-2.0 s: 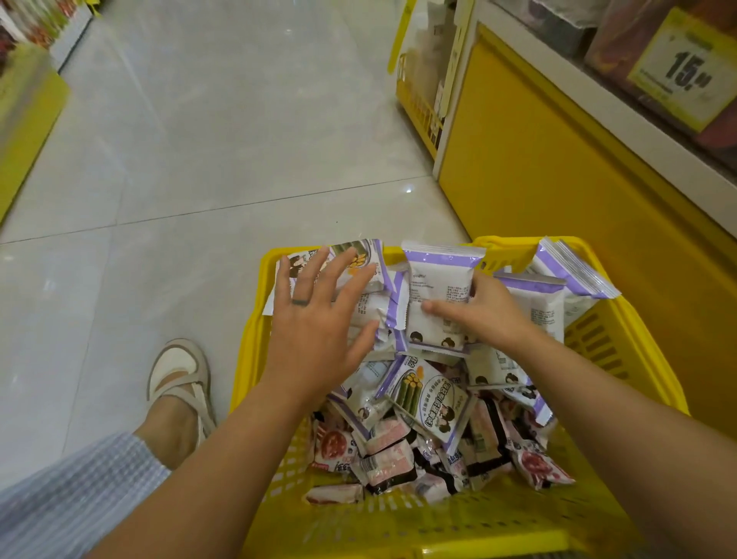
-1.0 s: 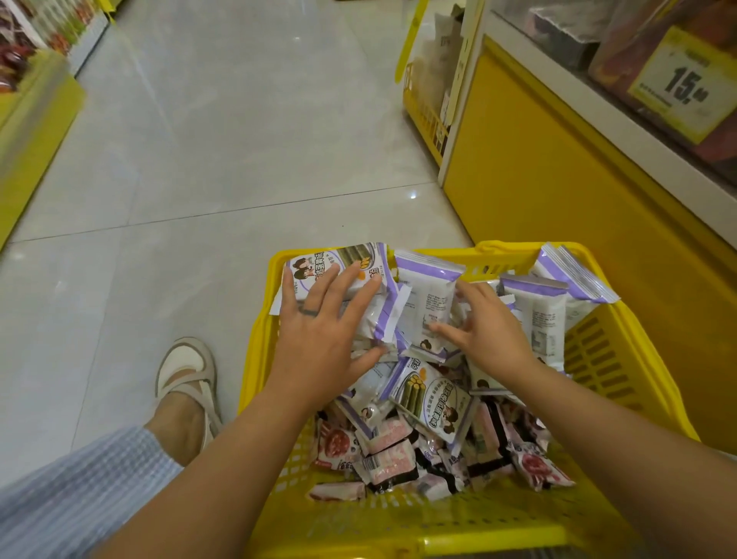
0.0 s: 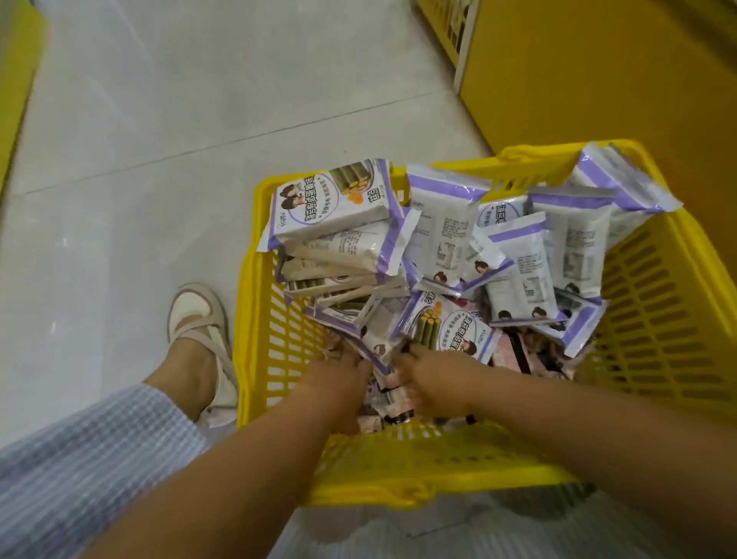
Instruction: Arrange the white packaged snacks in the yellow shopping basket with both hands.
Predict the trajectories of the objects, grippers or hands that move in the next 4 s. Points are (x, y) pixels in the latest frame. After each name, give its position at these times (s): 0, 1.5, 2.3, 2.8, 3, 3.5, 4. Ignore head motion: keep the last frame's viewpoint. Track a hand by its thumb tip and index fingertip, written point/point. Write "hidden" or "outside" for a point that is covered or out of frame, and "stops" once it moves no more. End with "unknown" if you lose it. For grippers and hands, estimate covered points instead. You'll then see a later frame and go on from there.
handful of small pink snack packets: (386, 400) (560, 366) (547, 363) (539, 362) stops
handful of small pink and black snack packets: hidden (371, 379) (371, 379) (400, 392) (397, 393) (406, 397) (405, 399)
left hand: (356, 424)/(365, 359) (547, 372)/(544, 333) (356, 377)/(351, 345) (358, 402)/(354, 370) (361, 403)/(363, 372) (376, 417)/(381, 378) (382, 416)/(386, 387)
right hand: (413, 403)/(389, 353) (589, 360)/(565, 339) (501, 390)/(470, 375) (441, 420)/(414, 385) (428, 416)/(407, 368) (420, 429)/(398, 364) (428, 407)/(407, 383)

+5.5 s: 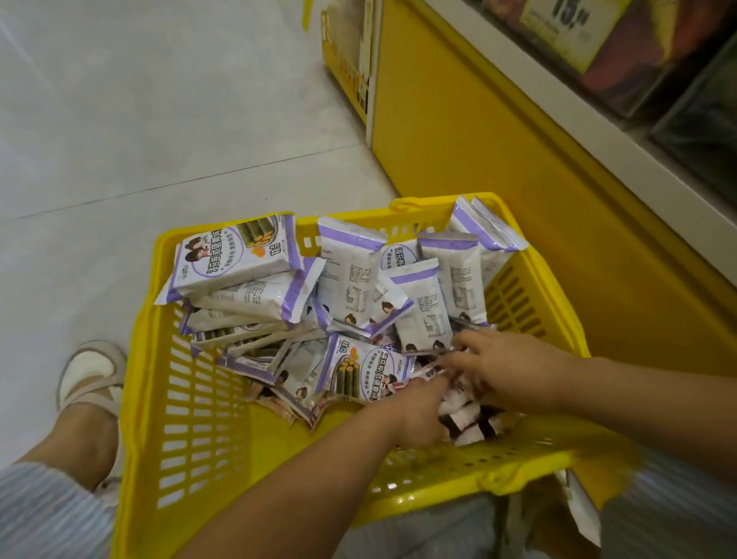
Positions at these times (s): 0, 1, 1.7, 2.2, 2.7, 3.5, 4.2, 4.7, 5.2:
bunch of white and purple snack packets: (463, 265) (463, 265) (463, 265) (463, 265) (463, 265) (463, 265) (459, 268) (456, 272) (503, 230)
handful of small pink and black snack packets: (463, 409) (482, 397) stops
few small pink snack packets: hidden (306, 410) (323, 419) (325, 439) (321, 454) (432, 371) (459, 351) stops
left hand: (444, 427)/(455, 363) (285, 436)/(271, 385) (302, 454)/(284, 415) (297, 456)/(285, 416) (285, 452)/(284, 434) (433, 363)/(422, 335) (435, 366)/(433, 329) (437, 361)/(437, 338) (446, 301)/(444, 269)
right hand: (471, 390)/(432, 351) (358, 439)/(332, 414) (371, 419)/(327, 403) (354, 429)/(317, 408) (356, 434)/(334, 426) (503, 409)/(467, 366) (444, 268)/(467, 214) (434, 269)/(446, 233) (488, 217)/(497, 166)

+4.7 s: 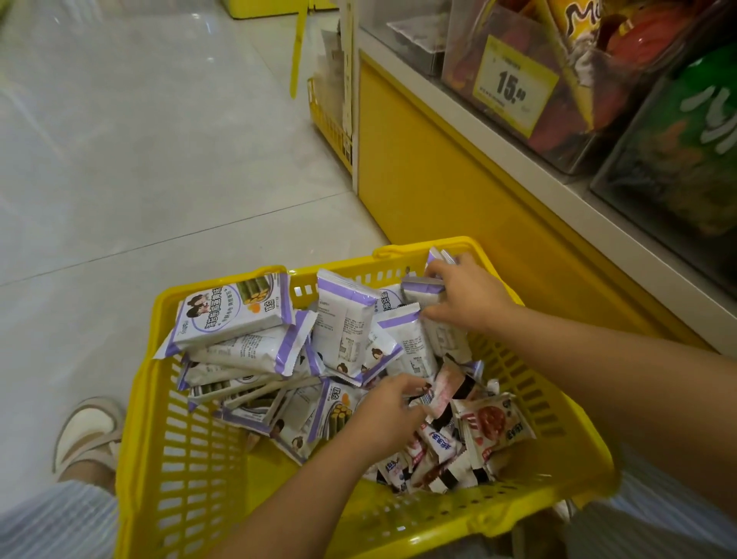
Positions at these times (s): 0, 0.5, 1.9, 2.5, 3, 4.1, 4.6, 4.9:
bunch of white and purple snack packets: (440, 311) (471, 277) (300, 489) (296, 502) (285, 505) (241, 466) stops
white and purple seaweed roll packet: (340, 411) (340, 411) (340, 411) (340, 411) (337, 440) (346, 437) (287, 499) (270, 509)
left hand: (427, 400)/(426, 377) (425, 344)/(422, 313) (284, 527)/(305, 435) (274, 502)/(300, 452) (273, 488)/(291, 455) (254, 479)/(283, 431) (228, 434)/(257, 428) (216, 396)/(234, 388)
right hand: (418, 310)/(427, 275) (454, 266)/(460, 222) (322, 508)/(309, 450) (348, 429)/(334, 398) (365, 422)/(342, 398) (362, 406)/(352, 388) (292, 500)/(293, 473) (289, 500)/(269, 451)

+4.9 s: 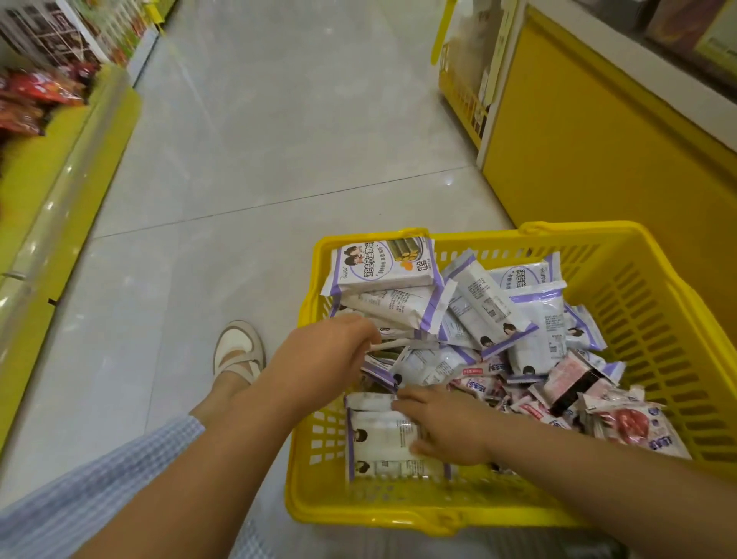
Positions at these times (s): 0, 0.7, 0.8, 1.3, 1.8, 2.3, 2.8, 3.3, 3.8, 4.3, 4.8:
white and purple seaweed roll packets, small stack: (382, 263) (382, 263) (382, 263) (386, 264) (389, 280) (422, 300) (396, 424) (391, 439) stops
white and purple seaweed roll packets, pair: hidden hidden hidden hidden hidden hidden (379, 313) (379, 313) (379, 313) (381, 306) (451, 288)
left hand: (368, 335)/(380, 332) (325, 315)/(335, 310) (320, 305)/(329, 296) (349, 291)/(349, 268) (340, 310)/(350, 273) (329, 285)/(345, 257) (391, 353)/(400, 331) (390, 457)/(406, 387) (394, 348)/(388, 313) (380, 338)/(384, 299) (384, 308)/(387, 279)
right hand: (407, 443)/(388, 397) (400, 374)/(412, 386) (430, 337)/(447, 360) (400, 244)/(437, 255) (388, 278)/(409, 260) (425, 309)/(427, 282) (407, 436)/(401, 404) (417, 451)/(411, 386) (419, 314)/(436, 285) (383, 306)/(413, 300) (457, 296)/(473, 265)

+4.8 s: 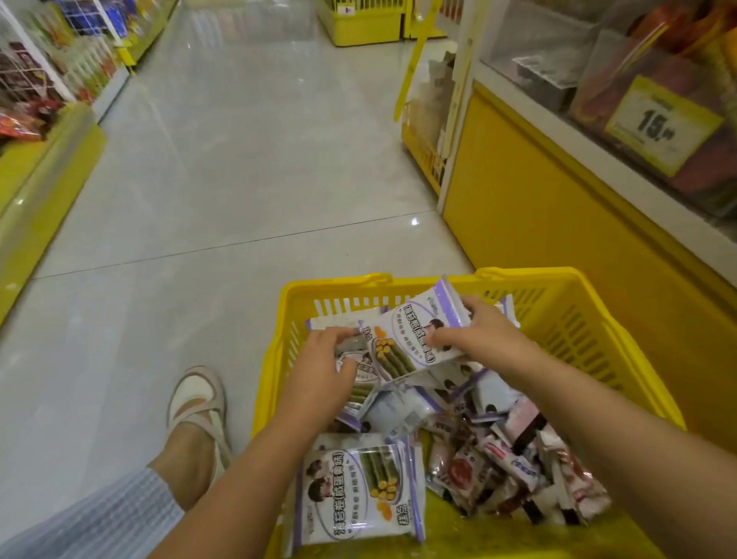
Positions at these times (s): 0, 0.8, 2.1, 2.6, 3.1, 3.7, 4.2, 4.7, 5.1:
white and purple seaweed roll packets, pair: (415, 332) (539, 350) (546, 400) stops
white and purple seaweed roll packet: (359, 380) (368, 364) (523, 354) (501, 350) (501, 350) (501, 350) (501, 350) (501, 350) hidden
white and purple seaweed roll packet: hidden hidden (356, 369) (356, 369) (353, 373) (357, 367) (408, 330) (544, 299) (523, 333)
white and purple seaweed roll packet: hidden hidden hidden (350, 394) (350, 394) (350, 394) (350, 394) (376, 383) (375, 378)
left hand: (351, 352)/(354, 323) (383, 381)/(350, 347) (461, 344)/(467, 317) (315, 343)/(325, 330) (305, 334)/(315, 320) (305, 335)/(315, 322) (363, 354)/(367, 334) (366, 406)/(354, 371) (356, 397)/(362, 355)
right hand: (421, 340)/(435, 308) (536, 336)/(580, 266) (524, 354)/(526, 308) (381, 370)/(370, 349) (360, 403)/(315, 389) (378, 412)/(360, 396) (429, 308)/(420, 301) (526, 323)/(522, 314) (519, 334)/(508, 314)

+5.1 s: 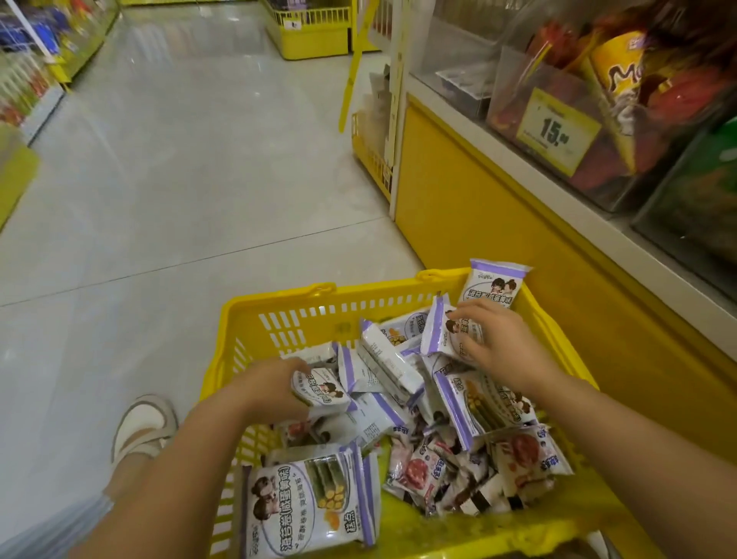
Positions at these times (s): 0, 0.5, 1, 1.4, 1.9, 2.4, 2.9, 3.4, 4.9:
white and purple seaweed roll packet: (458, 331) (481, 364) (481, 364) (481, 364) (481, 364) (481, 364) hidden hidden hidden
white and purple seaweed roll packet: (319, 388) (479, 320) (481, 337) (481, 337) (481, 337) (481, 337) hidden hidden hidden
white and purple snack packet: (311, 354) (311, 354) (319, 353) (322, 369) (317, 339) (461, 307) (500, 322) (500, 322) hidden
small pink and red snack packets: hidden (307, 399) (307, 399) (307, 399) (307, 399) (312, 395) (315, 393) (312, 405) (341, 368)
left hand: (304, 410)/(311, 366) (463, 336)/(468, 290) (311, 362)/(306, 336) (307, 379)/(308, 356) (309, 355)/(304, 342) (414, 316)/(418, 294) (311, 399)/(306, 366) (320, 424)/(311, 371) (353, 388)/(347, 343)
right hand: (456, 332)/(445, 313) (495, 296)/(486, 284) (421, 348)/(412, 322) (367, 410)/(345, 383) (365, 360)/(356, 337) (488, 305)/(489, 297) (421, 360)/(423, 326) (422, 360)/(423, 331) (447, 332)/(440, 303)

